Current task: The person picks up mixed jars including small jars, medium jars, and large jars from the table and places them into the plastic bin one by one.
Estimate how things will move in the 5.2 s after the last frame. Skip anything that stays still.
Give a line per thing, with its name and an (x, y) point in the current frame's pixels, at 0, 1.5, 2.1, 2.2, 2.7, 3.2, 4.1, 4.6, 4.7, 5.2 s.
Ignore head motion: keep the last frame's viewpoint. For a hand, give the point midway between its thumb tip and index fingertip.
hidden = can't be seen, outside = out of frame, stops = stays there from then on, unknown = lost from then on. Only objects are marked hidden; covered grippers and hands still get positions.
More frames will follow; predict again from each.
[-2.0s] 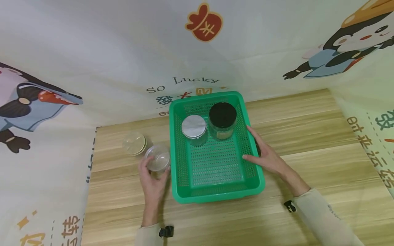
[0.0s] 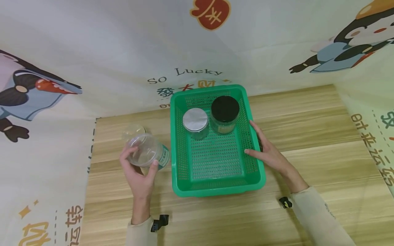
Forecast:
clear plastic jar with blue label: (148, 152) (169, 145) (178, 140) (179, 141) (186, 139) (190, 140) (195, 145) (195, 146) (195, 146) (199, 147)
left hand: (146, 152) (164, 145) (174, 141) (175, 141) (180, 139) (186, 142) (191, 145) (191, 146) (191, 147) (194, 149)

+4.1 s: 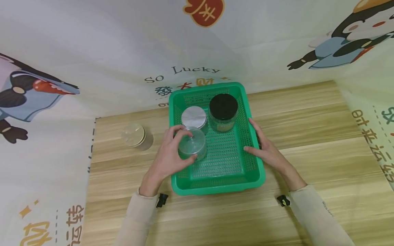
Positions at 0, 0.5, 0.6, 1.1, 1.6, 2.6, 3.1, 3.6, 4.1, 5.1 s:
left hand: (189, 144) (190, 145) (190, 146) (193, 148) (194, 149) (179, 138) (175, 132) (162, 129) (161, 127) (149, 126)

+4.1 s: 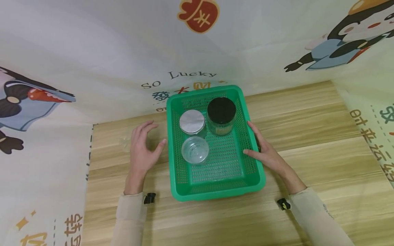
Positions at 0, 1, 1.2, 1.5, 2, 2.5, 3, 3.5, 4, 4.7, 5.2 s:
left hand: (159, 132) (147, 131) (146, 131) (146, 132) (145, 133) (143, 134) (141, 135) stops

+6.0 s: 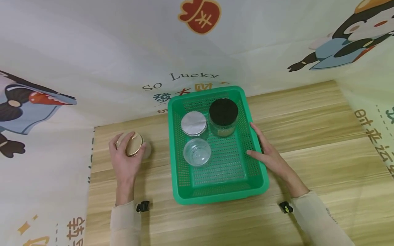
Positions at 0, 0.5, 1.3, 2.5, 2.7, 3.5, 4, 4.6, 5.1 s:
clear jar with gold lid: (134, 145) (133, 143) (136, 146) (146, 150) (148, 151) (151, 152) (157, 154) (166, 155) (176, 152)
left hand: (140, 138) (141, 137) (143, 139) (154, 147) (156, 148) (156, 150) (161, 148) (172, 151) (181, 149)

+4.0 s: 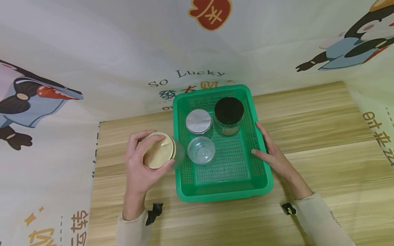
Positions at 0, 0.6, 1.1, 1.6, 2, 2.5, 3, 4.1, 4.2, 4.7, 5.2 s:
clear jar with gold lid: (162, 151) (172, 152) (181, 150) (184, 148) (188, 150) (206, 147) (214, 147) (224, 142) (225, 141) (232, 137) (235, 142)
left hand: (166, 145) (177, 148) (186, 147) (190, 147) (194, 148) (211, 149) (218, 149) (228, 146) (228, 145) (233, 143) (235, 148)

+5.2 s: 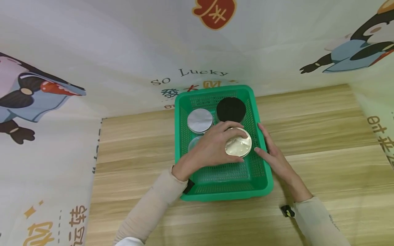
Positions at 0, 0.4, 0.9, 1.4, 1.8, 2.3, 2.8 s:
left hand: (236, 148) (234, 152) (235, 154) (233, 155) (235, 152) (233, 146) (229, 142)

